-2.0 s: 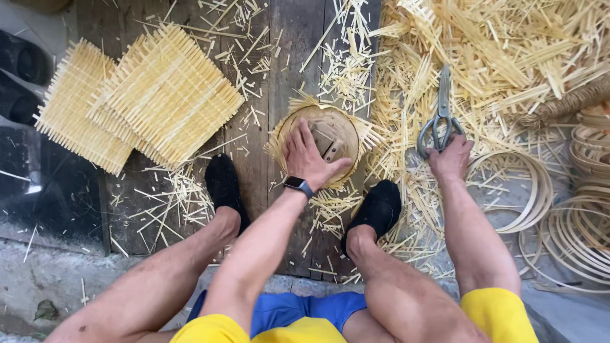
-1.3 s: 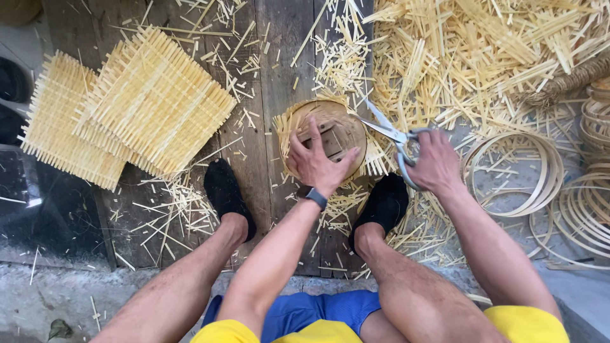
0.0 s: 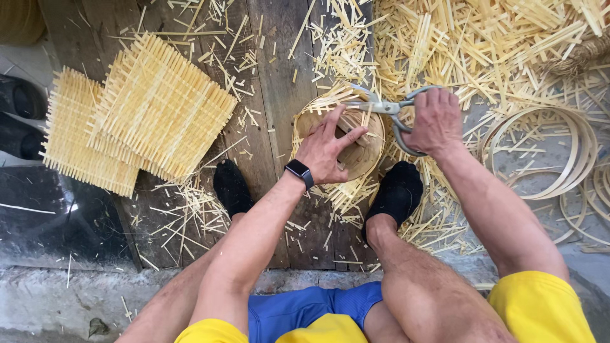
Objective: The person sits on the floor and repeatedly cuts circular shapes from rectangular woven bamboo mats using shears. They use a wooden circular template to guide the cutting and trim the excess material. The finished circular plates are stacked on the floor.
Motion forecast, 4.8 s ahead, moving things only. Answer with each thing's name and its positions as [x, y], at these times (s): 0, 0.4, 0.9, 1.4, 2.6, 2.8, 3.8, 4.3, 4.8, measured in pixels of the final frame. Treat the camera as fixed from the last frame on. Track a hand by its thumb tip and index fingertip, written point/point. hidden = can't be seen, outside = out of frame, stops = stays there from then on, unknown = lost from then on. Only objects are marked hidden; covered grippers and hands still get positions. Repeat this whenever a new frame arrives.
large metal shears: [389, 108] [393, 107] [387, 109] [391, 109] [380, 114] [388, 116] [377, 110] [380, 114] [387, 116]
left hand: [341, 170]/[364, 126] [366, 145]/[331, 108] [363, 154]/[340, 112] [354, 166]/[351, 121] [348, 168]/[325, 114] [344, 169]/[333, 115] [338, 175]/[343, 122] [357, 158]/[328, 116] [350, 174]/[351, 130]
right hand: [409, 119]/[429, 110] [406, 122]/[431, 106] [411, 118]/[423, 108] [412, 112]/[424, 107] [405, 128]/[415, 112] [410, 120]/[422, 114] [403, 117]/[416, 110] [403, 116]/[417, 112] [407, 120]/[421, 112]

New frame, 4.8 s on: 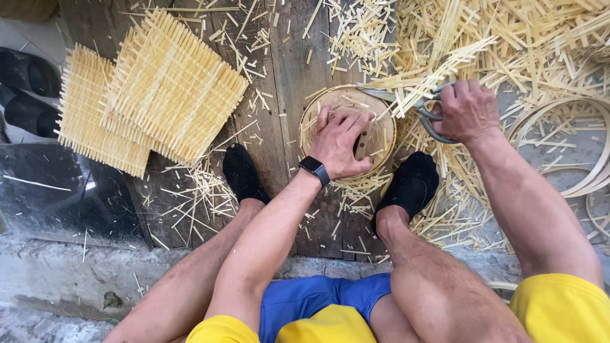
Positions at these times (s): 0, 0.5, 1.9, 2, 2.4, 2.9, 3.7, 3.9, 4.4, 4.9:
large metal shears: [412, 100] [403, 98] [489, 57] stops
round wooden template with handle: [348, 131] [349, 134] [363, 145] [363, 144] [363, 146] [358, 143] [359, 122] [374, 124] [377, 122] [448, 138]
round woven bamboo plate: [348, 131] [349, 134] [363, 145] [363, 144] [363, 146] [358, 143] [359, 122] [366, 116] [369, 115] [324, 113]
left hand: [367, 160]/[371, 113] [361, 170]/[378, 127] [367, 96]/[363, 94] [371, 97]/[367, 95] [342, 94]/[341, 92] [318, 129]/[312, 126] [334, 152]/[334, 151] [336, 152]/[330, 134] [337, 127]/[343, 111] [274, 114]/[287, 113]
right hand: [434, 105]/[451, 97] [424, 111]/[445, 94] [399, 126]/[403, 123] [400, 125]/[404, 126] [399, 134]/[407, 130] [399, 143]/[402, 139] [397, 142]/[402, 141] [381, 153]/[410, 114] [382, 148]/[400, 119] [475, 154]/[451, 137]

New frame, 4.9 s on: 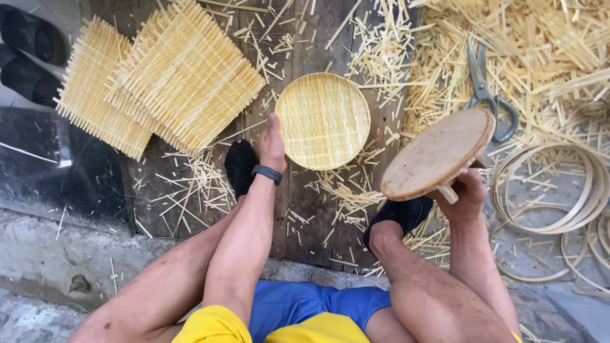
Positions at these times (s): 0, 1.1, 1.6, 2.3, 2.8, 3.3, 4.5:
round wooden template with handle: [439, 154] [336, 118] [343, 115] hidden hidden hidden hidden
square woven bamboo mat: [193, 74] [193, 74] [165, 58] [342, 110] stops
thin bamboo hoop: hidden hidden hidden [554, 174] [554, 174] [569, 162] [416, 185]
left hand: [274, 116]/[285, 118] [275, 99]/[269, 86] [196, 91]/[190, 72] [299, 119]/[279, 102] [289, 112]/[283, 99] [240, 85]/[213, 66] [349, 126]/[374, 115]
right hand: [464, 170]/[442, 154] [378, 128]/[369, 125] [387, 136]/[380, 139] [388, 129]/[396, 121] [455, 130]/[473, 127] [555, 177]/[559, 168] [384, 168]/[405, 136]

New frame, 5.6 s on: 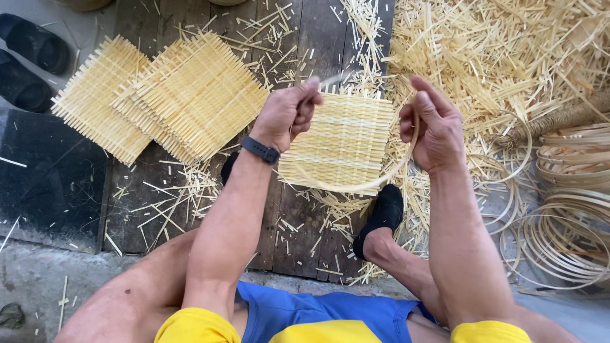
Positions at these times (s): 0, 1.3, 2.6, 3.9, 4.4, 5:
square woven bamboo mat: [337, 141] [337, 141] [337, 141] [333, 116] [331, 125] [328, 131]
thin bamboo hoop: [353, 131] [330, 134] [332, 145] [333, 133] [334, 141] [329, 141]
left hand: [308, 84]/[312, 105] [290, 129]/[285, 125] [293, 145]/[288, 140] [328, 92]/[325, 93] [327, 92]/[323, 100] [288, 113]/[283, 118]
right hand: [417, 100]/[407, 90] [371, 134]/[376, 128] [372, 141]/[377, 135] [319, 177]/[313, 135] [342, 96]/[340, 100] [300, 106]/[316, 107]

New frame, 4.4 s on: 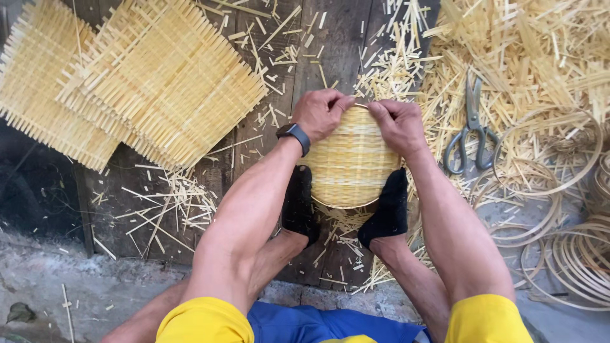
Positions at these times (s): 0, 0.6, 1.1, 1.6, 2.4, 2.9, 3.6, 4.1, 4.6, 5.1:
large metal shears: [473, 125] [473, 125] [473, 125] [473, 125] [449, 161] [433, 187] [427, 164] [431, 163] [430, 159] [421, 154]
round wooden template with handle: hidden hidden hidden [385, 148] [340, 154] [366, 166] [374, 166] [378, 170] [378, 173] [379, 176]
square woven bamboo mat: [353, 154] [347, 164] [342, 166] [384, 139] [340, 154] [367, 167] [374, 166] [379, 170] [379, 173] [380, 177]
thin bamboo hoop: [353, 155] [347, 164] [342, 165] [383, 152] [340, 154] [366, 166] [374, 166] [378, 170] [378, 173] [379, 176]
left hand: [352, 100]/[344, 105] [298, 129]/[291, 130] [302, 130]/[286, 118] [376, 161]/[385, 142] [347, 162]/[334, 121] [373, 183]/[372, 137] [399, 175]/[374, 135] [394, 190]/[393, 143] [387, 188]/[366, 141] [376, 200]/[387, 146]
right hand: [371, 106]/[367, 108] [314, 124]/[334, 116] [323, 119]/[343, 109] [531, 226]/[536, 219] [426, 189]/[437, 179] [417, 201]/[436, 184] [432, 169]/[444, 171] [434, 168]/[448, 167] [429, 171]/[453, 166] [426, 165]/[446, 162]

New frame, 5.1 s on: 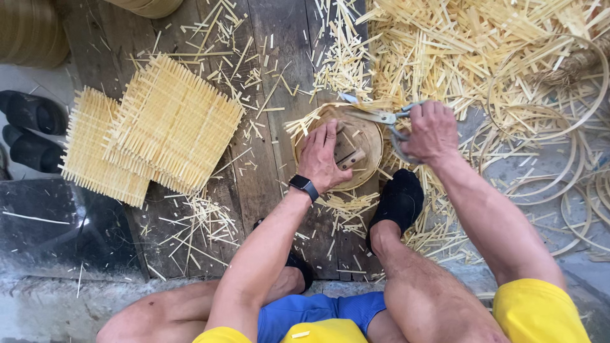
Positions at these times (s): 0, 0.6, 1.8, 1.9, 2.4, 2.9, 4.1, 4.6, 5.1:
large metal shears: [388, 118] [394, 123] [395, 128] [386, 123] [383, 119] [378, 118] [449, 91] stops
round wooden template with handle: [340, 148] [330, 147] [326, 148] [325, 147] [330, 149] [330, 151] [344, 162] [342, 161] [344, 144]
square woven bamboo mat: [340, 148] [330, 147] [326, 148] [325, 147] [330, 149] [330, 151] [344, 162] [342, 161] [344, 144]
thin bamboo hoop: [340, 148] [330, 147] [326, 148] [325, 147] [330, 149] [330, 151] [344, 162] [342, 161] [344, 144]
left hand: [348, 171]/[335, 118] [351, 164]/[317, 117] [341, 170]/[329, 125] [351, 168]/[336, 134] [341, 177]/[347, 146] [341, 177]/[330, 125] [348, 126]/[342, 116] [306, 145]/[302, 142] [304, 156]/[310, 155]
right hand: [405, 129]/[426, 120] [406, 130]/[427, 123] [408, 130]/[422, 125] [398, 135]/[417, 120] [398, 126]/[416, 114] [395, 132]/[412, 118] [372, 144]/[379, 141] [377, 161]/[379, 161] [380, 162]/[376, 161]

